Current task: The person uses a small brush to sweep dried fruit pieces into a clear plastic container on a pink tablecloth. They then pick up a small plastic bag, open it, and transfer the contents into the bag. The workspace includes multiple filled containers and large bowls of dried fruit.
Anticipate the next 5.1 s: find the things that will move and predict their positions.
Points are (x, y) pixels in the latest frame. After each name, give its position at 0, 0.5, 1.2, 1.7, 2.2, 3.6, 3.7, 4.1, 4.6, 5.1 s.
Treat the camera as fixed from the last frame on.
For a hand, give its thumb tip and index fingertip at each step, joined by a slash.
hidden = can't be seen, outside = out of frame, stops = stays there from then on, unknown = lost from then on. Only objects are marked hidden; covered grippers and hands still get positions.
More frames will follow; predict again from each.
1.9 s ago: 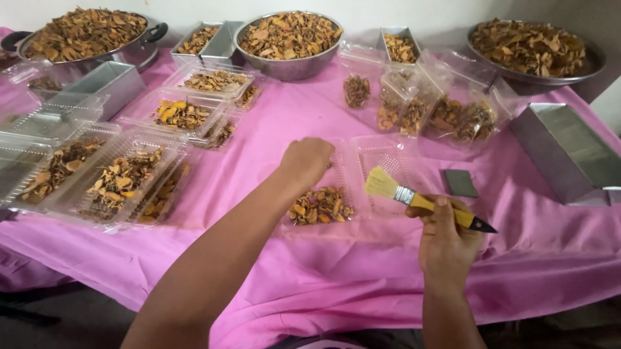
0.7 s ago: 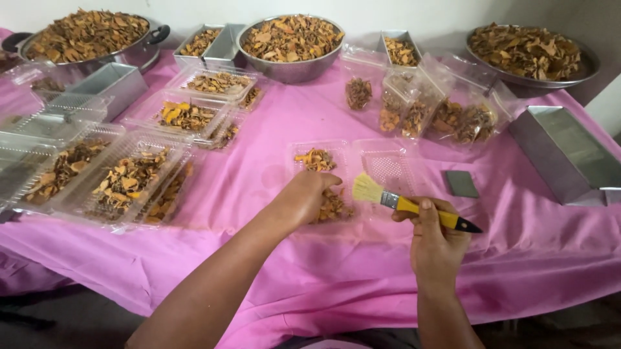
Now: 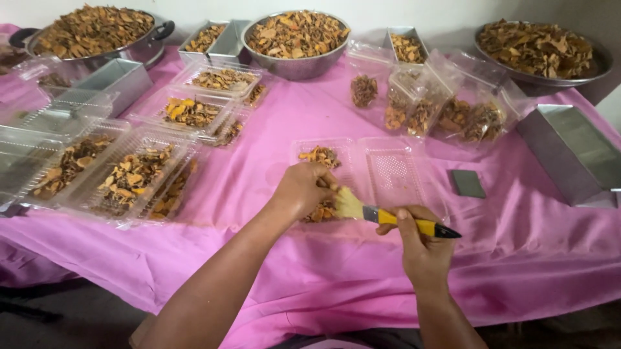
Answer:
yellow-handled paintbrush: (386, 217) (405, 199) (406, 196) (384, 207) (406, 189) (432, 216) (431, 217) (415, 217) (412, 213) (395, 203)
left hand: (333, 195)/(336, 191) (335, 202)/(340, 162) (324, 191)/(344, 174) (330, 186)/(334, 158) (335, 181)/(320, 153) (321, 147)/(319, 152) (309, 151)/(318, 154) (333, 195)/(332, 213) (332, 204)/(342, 200) (331, 190)/(336, 182)
right hand: (400, 211)/(389, 209) (422, 193)/(417, 197) (424, 186)/(420, 191) (399, 196)/(395, 202) (427, 186)/(419, 187) (451, 214)/(436, 209) (449, 215)/(435, 210) (434, 213)/(420, 208) (431, 209)/(417, 205) (410, 200)/(393, 198)

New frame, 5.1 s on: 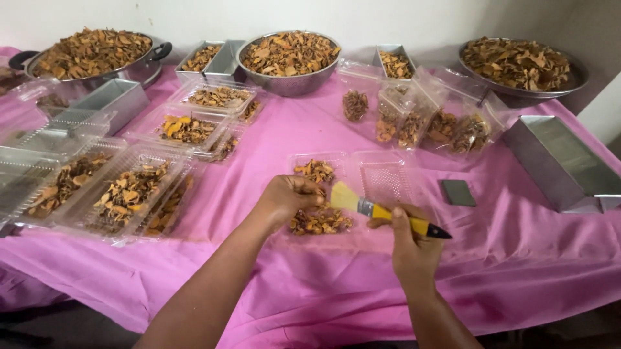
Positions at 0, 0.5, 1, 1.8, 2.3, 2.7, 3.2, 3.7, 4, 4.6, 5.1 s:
yellow-handled paintbrush: (381, 212) (375, 206) (377, 215) (383, 221) (386, 202) (402, 214) (410, 216) (395, 219) (389, 214) stops
left hand: (320, 201)/(325, 194) (324, 203)/(322, 191) (315, 196)/(314, 191) (313, 189)/(311, 182) (335, 199)/(328, 187) (324, 152)/(332, 151) (314, 165)/(320, 163) (327, 212)/(331, 217) (331, 207)/(351, 198) (328, 237)/(336, 233) (323, 209)/(333, 228)
right hand: (395, 209)/(379, 207) (387, 208)/(387, 203) (392, 208)/(378, 207) (398, 219)/(384, 216) (400, 196)/(400, 194) (420, 209)/(404, 207) (426, 213)/(410, 210) (409, 216)/(401, 215) (400, 215)/(390, 213) (387, 216)/(383, 210) (393, 219)/(386, 212)

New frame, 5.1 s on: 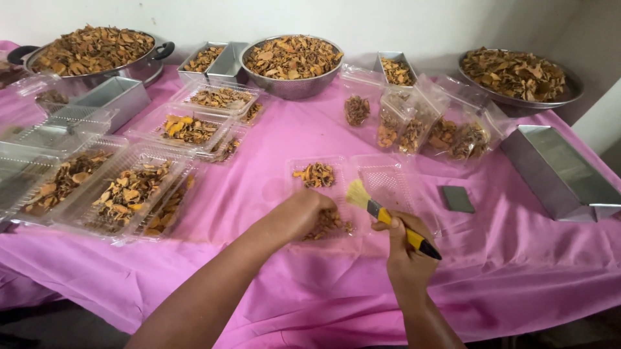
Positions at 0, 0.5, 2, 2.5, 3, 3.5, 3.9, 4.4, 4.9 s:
yellow-handled paintbrush: (386, 216) (376, 226) (382, 206) (372, 215) (399, 222) (403, 220) (393, 221) stops
left hand: (324, 209)/(334, 229) (324, 196)/(324, 184) (327, 200)/(325, 188) (323, 187)/(323, 176) (325, 153)/(331, 149) (339, 180)/(329, 194) (340, 195)/(340, 195) (331, 212)/(331, 219) (293, 220)/(332, 213)
right hand: (395, 220)/(387, 213) (390, 225)/(376, 230) (395, 203)/(399, 192) (386, 213)/(369, 223) (416, 220)/(398, 220) (417, 220)/(405, 216) (403, 222)/(393, 221) (398, 221)/(392, 216) (394, 226)/(389, 218)

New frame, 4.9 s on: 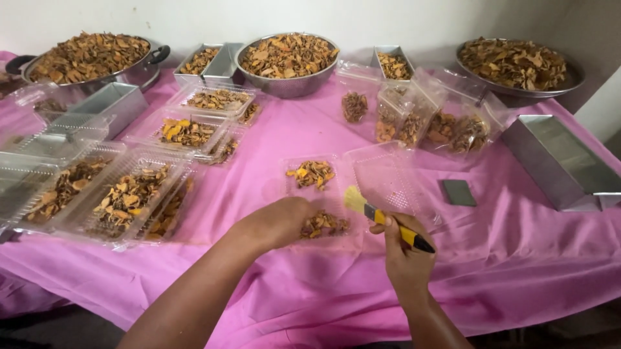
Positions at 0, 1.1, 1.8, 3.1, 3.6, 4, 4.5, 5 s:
yellow-handled paintbrush: (383, 218) (382, 219) (379, 218) (367, 218) (389, 201) (375, 195) (387, 197) (381, 200)
left hand: (288, 218)/(327, 210) (310, 220)/(306, 241) (314, 217)/(317, 232) (321, 202)/(325, 189) (321, 204)/(323, 190) (321, 191)/(319, 178) (323, 201)/(319, 181) (324, 212)/(325, 169)
right hand: (389, 221)/(384, 213) (387, 223)/(381, 216) (385, 223)/(380, 215) (381, 214)/(366, 222) (405, 199)/(402, 190) (384, 194)/(386, 186) (401, 192)/(397, 191) (396, 196)/(393, 196)

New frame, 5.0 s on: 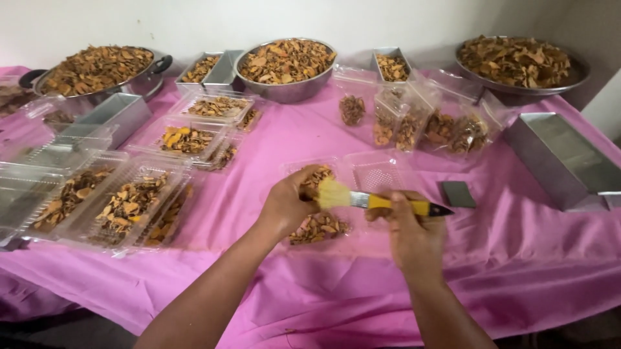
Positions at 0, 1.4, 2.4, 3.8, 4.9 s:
yellow-handled paintbrush: (377, 202) (425, 216) (401, 238) (421, 240) (422, 239)
left hand: (321, 214)/(322, 171) (315, 211)/(323, 220) (295, 342)/(297, 330) (281, 322)/(284, 326) (331, 193)/(338, 193)
right hand: (393, 197)/(389, 197) (445, 212)/(436, 214) (419, 238)/(405, 238) (441, 238)/(422, 233) (441, 237)/(427, 240)

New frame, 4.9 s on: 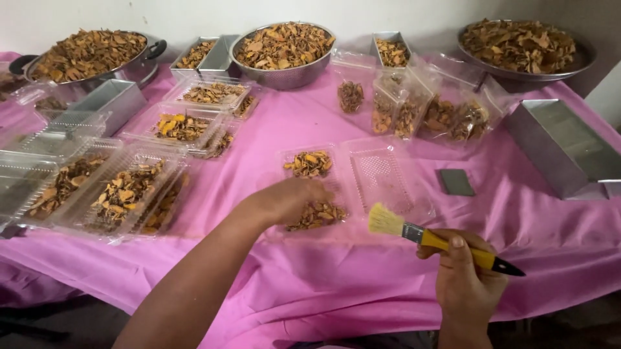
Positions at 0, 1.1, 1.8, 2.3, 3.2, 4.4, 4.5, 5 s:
yellow-handled paintbrush: (434, 239) (425, 240) (423, 241) (411, 233) (371, 211) (390, 206) (389, 208) (385, 207)
dried fruit piece: hidden hidden hidden (315, 208) (315, 185) hidden hidden hidden
left hand: (336, 191)/(343, 190) (309, 225)/(308, 232) (315, 223)/(322, 228) (303, 207)/(325, 210) (311, 184)/(315, 172) (328, 205)/(336, 208) (330, 218)/(337, 220) (333, 222)/(339, 227)
right hand: (454, 238)/(438, 241) (445, 241)/(432, 233) (441, 239)/(424, 235) (428, 230)/(412, 226) (388, 206)/(376, 213) (398, 207)/(392, 202) (392, 210)/(388, 200) (391, 209)/(385, 202)

